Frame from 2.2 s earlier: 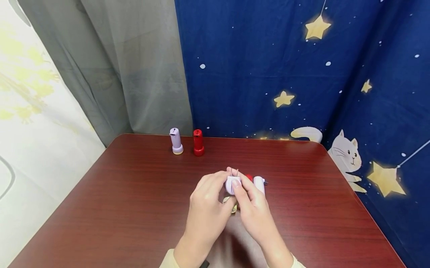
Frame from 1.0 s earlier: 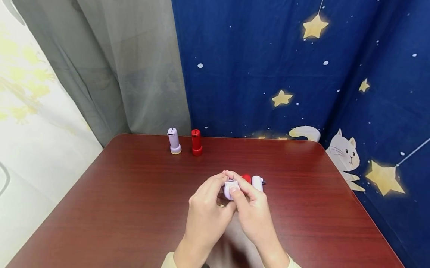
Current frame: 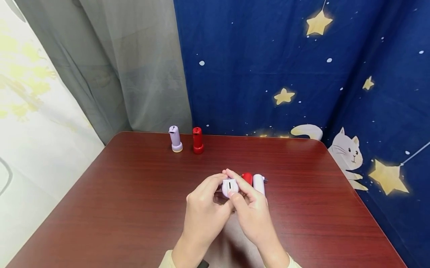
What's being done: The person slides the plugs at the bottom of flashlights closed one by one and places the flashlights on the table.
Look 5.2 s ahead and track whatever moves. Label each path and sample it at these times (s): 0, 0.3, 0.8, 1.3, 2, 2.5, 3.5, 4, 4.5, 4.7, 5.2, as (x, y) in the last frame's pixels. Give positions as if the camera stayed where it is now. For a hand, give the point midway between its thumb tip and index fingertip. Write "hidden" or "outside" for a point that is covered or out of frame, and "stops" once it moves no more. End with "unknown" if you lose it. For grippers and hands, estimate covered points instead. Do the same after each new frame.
lavender flashlight: (229, 188) (229, 188) (228, 188) (229, 187) (228, 186) (227, 187) (223, 153) (222, 148) (222, 147) (222, 147) (221, 141)
left hand: (229, 186) (227, 185) (229, 186) (230, 186) (227, 182) (227, 177) (223, 144) (221, 137) (221, 138) (221, 138) (217, 141)
right hand: (224, 182) (224, 181) (222, 185) (225, 186) (228, 180) (229, 179) (223, 186) (219, 189) (219, 192) stops

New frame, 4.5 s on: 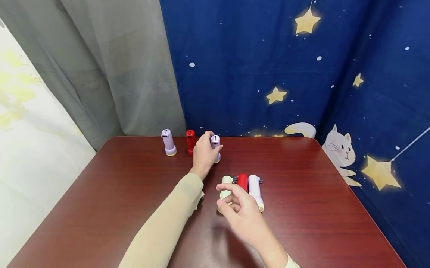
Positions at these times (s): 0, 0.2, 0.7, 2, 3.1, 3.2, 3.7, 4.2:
pale green flashlight: (225, 194) (225, 194) (225, 194) (225, 194) (219, 195) (218, 195) (210, 192) (205, 201)
left hand: (214, 141) (214, 140) (211, 143) (209, 158) (223, 185) (224, 185) (214, 177) (205, 182)
right hand: (212, 197) (213, 196) (212, 198) (210, 201) (207, 206) (207, 206) (210, 205) (211, 199)

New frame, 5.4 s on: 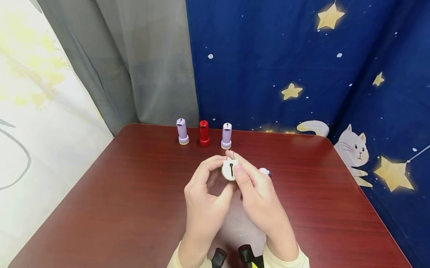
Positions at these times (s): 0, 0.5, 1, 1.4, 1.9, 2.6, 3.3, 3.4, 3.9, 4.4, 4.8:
pale green flashlight: (230, 170) (235, 134) (234, 136) (234, 140) (235, 140) (239, 140) (241, 134) (240, 134) (232, 129) (237, 132) (243, 137)
left hand: (228, 171) (233, 138) (233, 140) (233, 142) (233, 144) (235, 143) (235, 138) (235, 138) (230, 129) (242, 170) (246, 185)
right hand: (228, 160) (235, 124) (234, 126) (233, 128) (233, 129) (235, 130) (236, 129) (235, 129) (229, 124) (233, 125) (241, 125)

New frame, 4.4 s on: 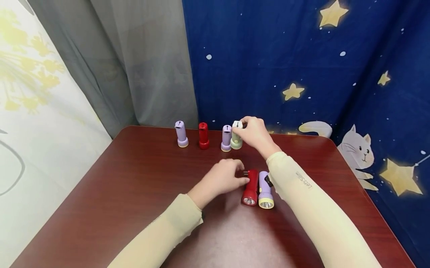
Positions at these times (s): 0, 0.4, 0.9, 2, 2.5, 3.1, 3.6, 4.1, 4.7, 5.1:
pale green flashlight: (236, 136) (244, 140) (253, 142) stops
left hand: (242, 175) (246, 190) (244, 184) (238, 182) (237, 182) (238, 183) (237, 181) (236, 179) (225, 166) (224, 168)
right hand: (232, 127) (242, 127) (248, 130) (248, 131) (248, 130) (253, 125) (257, 127) (246, 151) (243, 168) (244, 174)

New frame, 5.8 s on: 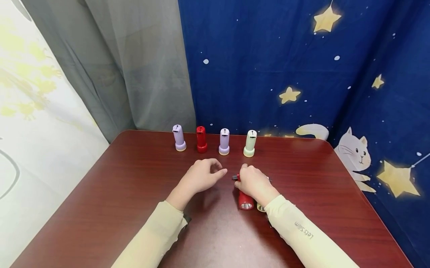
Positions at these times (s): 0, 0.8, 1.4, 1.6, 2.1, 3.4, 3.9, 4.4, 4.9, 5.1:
red flashlight: (245, 191) (234, 171) (233, 148) (228, 148) (232, 148) (236, 155) (235, 153) (233, 149) stops
left hand: (220, 171) (226, 157) (232, 149) (230, 146) (235, 150) (237, 150) (237, 153) (235, 151) stops
right hand: (237, 179) (229, 152) (229, 142) (228, 144) (235, 151) (238, 148) (235, 146) (231, 145) stops

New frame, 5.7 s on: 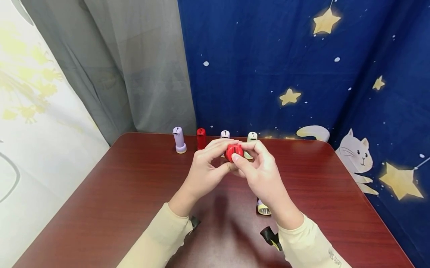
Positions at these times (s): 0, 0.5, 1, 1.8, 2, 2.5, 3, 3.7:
red flashlight: (234, 153) (234, 154) (233, 153) (236, 158) (238, 160) (235, 165) (235, 163) (248, 164)
left hand: (236, 155) (235, 155) (233, 152) (234, 156) (230, 156) (231, 159) (234, 158) (237, 168)
right hand: (232, 153) (231, 153) (226, 155) (232, 150) (234, 148) (232, 152) (231, 151) (244, 149)

